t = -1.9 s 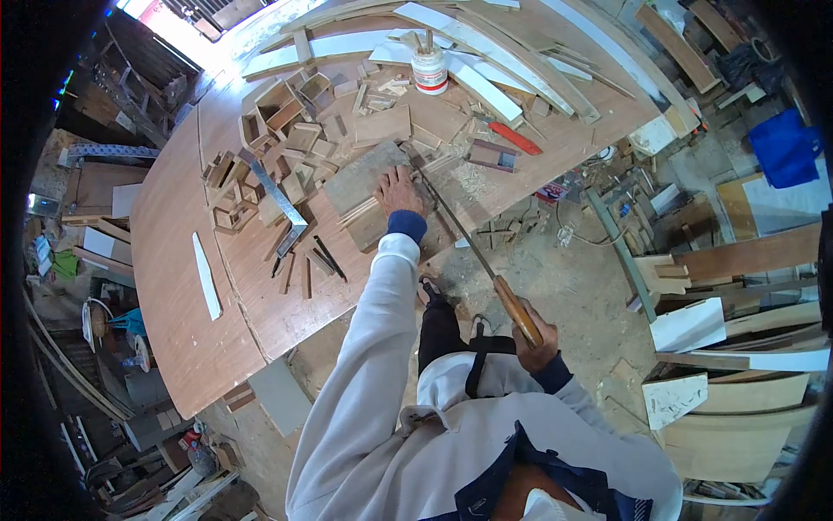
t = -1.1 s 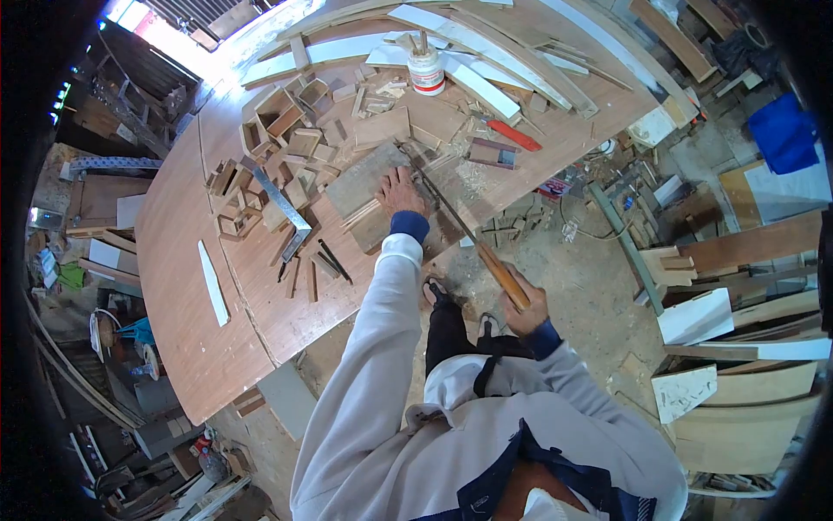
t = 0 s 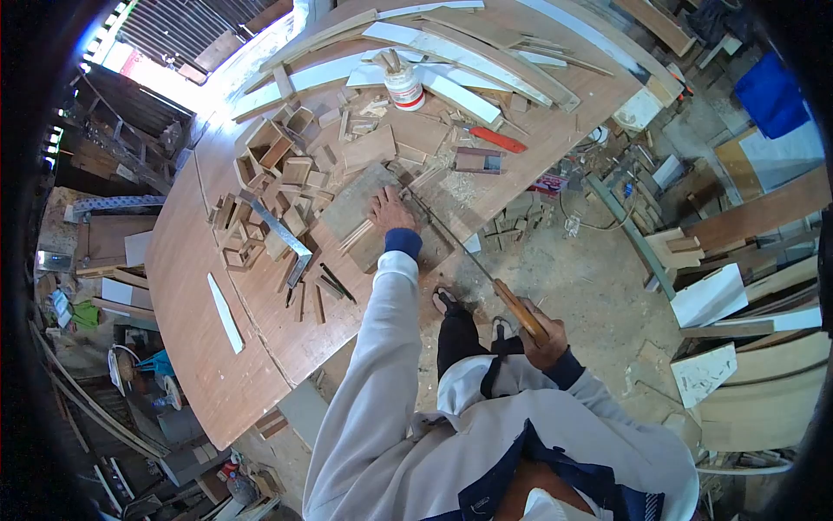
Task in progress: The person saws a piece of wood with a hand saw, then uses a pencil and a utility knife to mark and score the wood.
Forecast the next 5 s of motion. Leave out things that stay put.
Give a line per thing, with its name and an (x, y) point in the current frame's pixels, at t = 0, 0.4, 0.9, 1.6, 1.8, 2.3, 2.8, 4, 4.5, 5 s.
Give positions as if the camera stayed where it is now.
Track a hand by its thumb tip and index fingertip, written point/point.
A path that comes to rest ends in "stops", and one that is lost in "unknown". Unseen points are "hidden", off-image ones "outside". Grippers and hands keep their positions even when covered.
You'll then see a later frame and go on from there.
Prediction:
hand saw with wooden handle: (478, 263) (474, 261) (474, 246) (464, 203) (464, 189) (456, 156) (450, 139) (454, 151) stops
bundle of long thin wooden strips: (363, 229) (364, 229) (365, 229) (351, 224) (355, 201) stops
bundle of short wooden strips: hidden hidden hidden (414, 171) hidden hidden hidden (386, 213) (390, 209) (395, 213)
left hand: (404, 210)/(391, 191) (395, 203)/(390, 189) (407, 213)/(391, 190) (415, 188)/(393, 172) (417, 182)/(404, 161) (415, 169)/(406, 154) (419, 167)/(412, 152) (388, 215)/(383, 212) (396, 223)/(389, 216) (395, 225)/(387, 213)
right hand: (520, 330)/(524, 298) (516, 322)/(517, 292) (513, 310)/(514, 278) (503, 259)/(506, 232) (506, 238)/(514, 222) (504, 186)/(506, 184) (496, 145)/(499, 147) (513, 140)/(519, 129) (502, 143)/(508, 134) (504, 137)/(507, 130)

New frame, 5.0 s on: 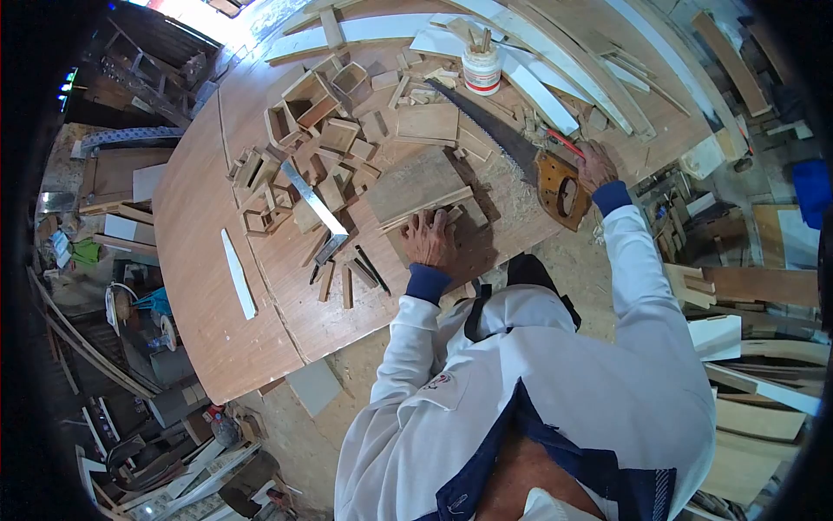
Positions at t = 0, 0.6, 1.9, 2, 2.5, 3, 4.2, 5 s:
red utility knife: (562, 141) (488, 232) (489, 234) (488, 234) (523, 232) (482, 175) (470, 171) (473, 171)
bundle of short wooden strips: (453, 214) (463, 206) (461, 212) (461, 212) (446, 193) (442, 190) (434, 187) (431, 182)
left hand: (450, 226)/(444, 211) (459, 226)/(452, 211) (458, 225)/(455, 216) (457, 225)/(456, 216) (438, 203)/(442, 186) (429, 196)/(443, 184) (444, 206)/(407, 170) (444, 201)/(397, 164)
right hand: (578, 154)/(582, 147) (506, 257)/(496, 225) (502, 252)/(493, 224) (503, 257)/(494, 229) (525, 252)/(526, 243) (470, 196)/(490, 195) (453, 194)/(482, 183) (462, 192)/(482, 184)

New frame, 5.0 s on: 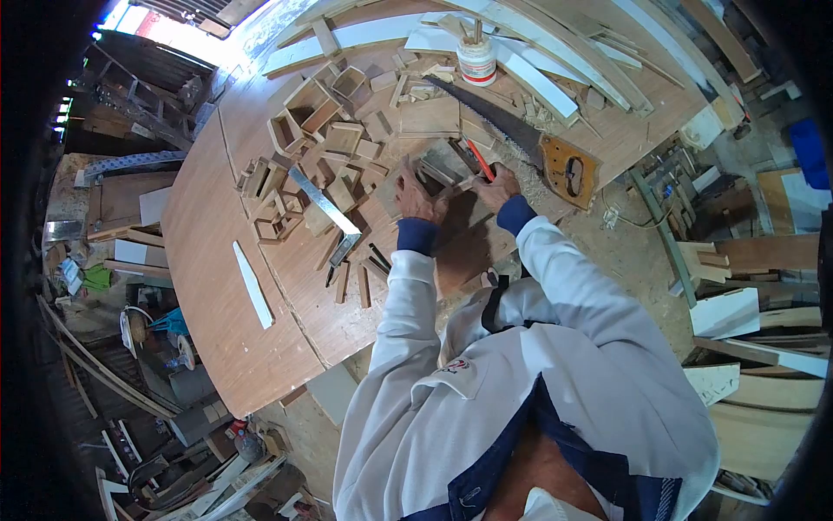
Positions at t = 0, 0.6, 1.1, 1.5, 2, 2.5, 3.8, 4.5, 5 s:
left hand: (453, 190)/(403, 158) (436, 191)/(420, 153) (433, 188)/(431, 160) (438, 187)/(430, 158) (439, 185)/(424, 159) (377, 174)/(367, 166) (422, 179)/(416, 171) stops

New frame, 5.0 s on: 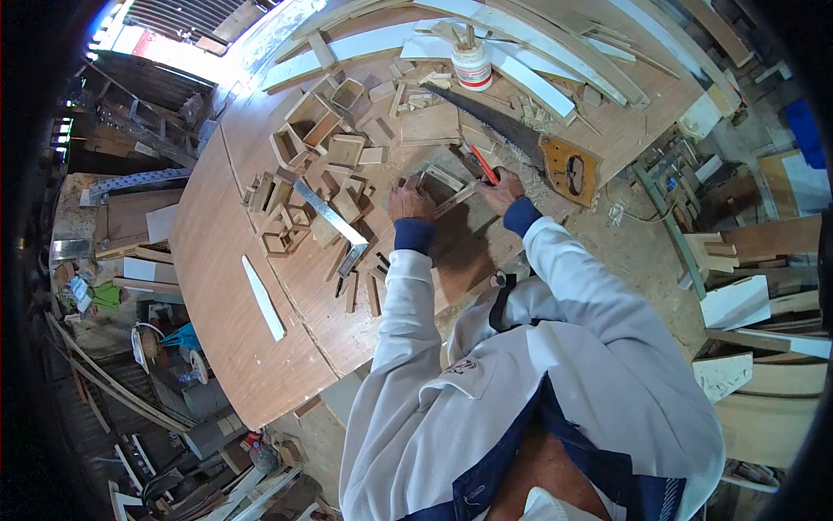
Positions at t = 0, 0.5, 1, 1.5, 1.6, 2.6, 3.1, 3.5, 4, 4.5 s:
red utility knife: (483, 163) (475, 151) (449, 165) (449, 165) (448, 166) (455, 166) (449, 169) (447, 167) (464, 153) (486, 159)
left hand: (423, 188)/(418, 176) (419, 193)/(415, 179) (424, 191)/(420, 181) (420, 189)/(417, 180) (420, 190)/(417, 180) (421, 191)/(417, 181) (422, 190)/(417, 180) (423, 190)/(419, 180) (404, 189)/(397, 181) (381, 178)/(371, 171)
right hand: (474, 185)/(488, 182) (475, 170)/(488, 162) (454, 190)/(465, 163) (456, 189)/(464, 165) (455, 189)/(463, 166) (463, 184)/(467, 166) (456, 190)/(464, 170) (454, 188)/(463, 168) (463, 168)/(474, 164) (486, 169)/(499, 165)

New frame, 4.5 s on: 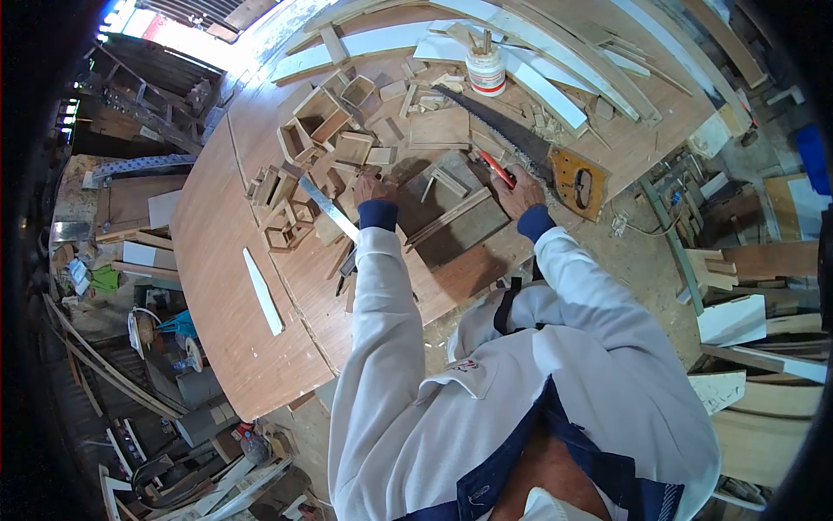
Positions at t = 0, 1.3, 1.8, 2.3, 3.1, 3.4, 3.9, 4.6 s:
left hand: (388, 180)/(378, 172) (382, 295)/(368, 291) (380, 296)/(370, 295) (411, 225)/(404, 213) (406, 252)/(390, 239) (418, 251)/(400, 243) (421, 222)/(407, 214) (421, 195)/(413, 190)
right hand: (495, 177)/(507, 173) (505, 187)/(508, 168) (478, 195)/(473, 178) (464, 188)/(463, 172) (489, 205)/(477, 191) (488, 205)/(479, 194) (480, 202)/(475, 186) (456, 195)/(462, 175)

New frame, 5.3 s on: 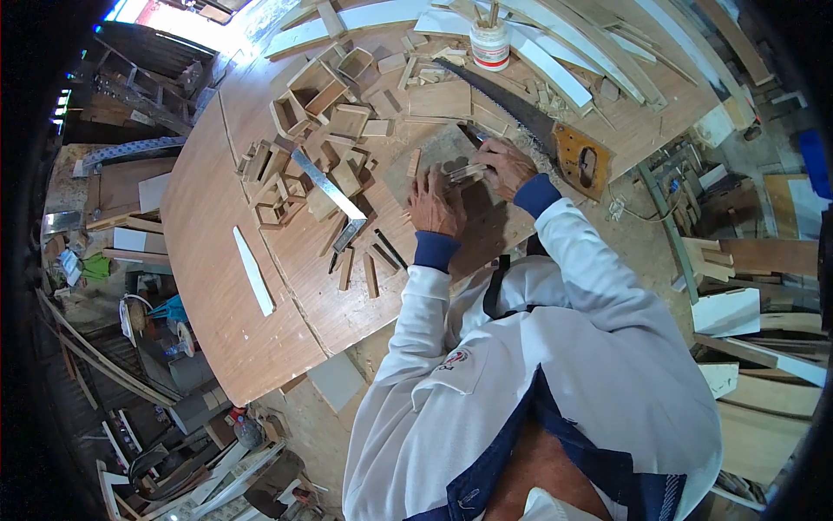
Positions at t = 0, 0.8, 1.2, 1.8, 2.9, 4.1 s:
bundle of short wooden strips: (465, 172) (473, 174) (473, 174) (456, 160) stops
small piece of sandpaper: hidden hidden hidden hidden (447, 67) (432, 146)
left hand: (453, 191)/(438, 163) (464, 185)/(463, 166) (464, 186)/(452, 157) (435, 190)/(412, 171) (440, 183)/(426, 167) (427, 164)/(410, 156)
right hand: (488, 172)/(477, 161) (498, 176)/(485, 154) (498, 174)/(485, 156) (479, 162)/(471, 149) (448, 85)/(441, 78) (445, 147)/(446, 142)

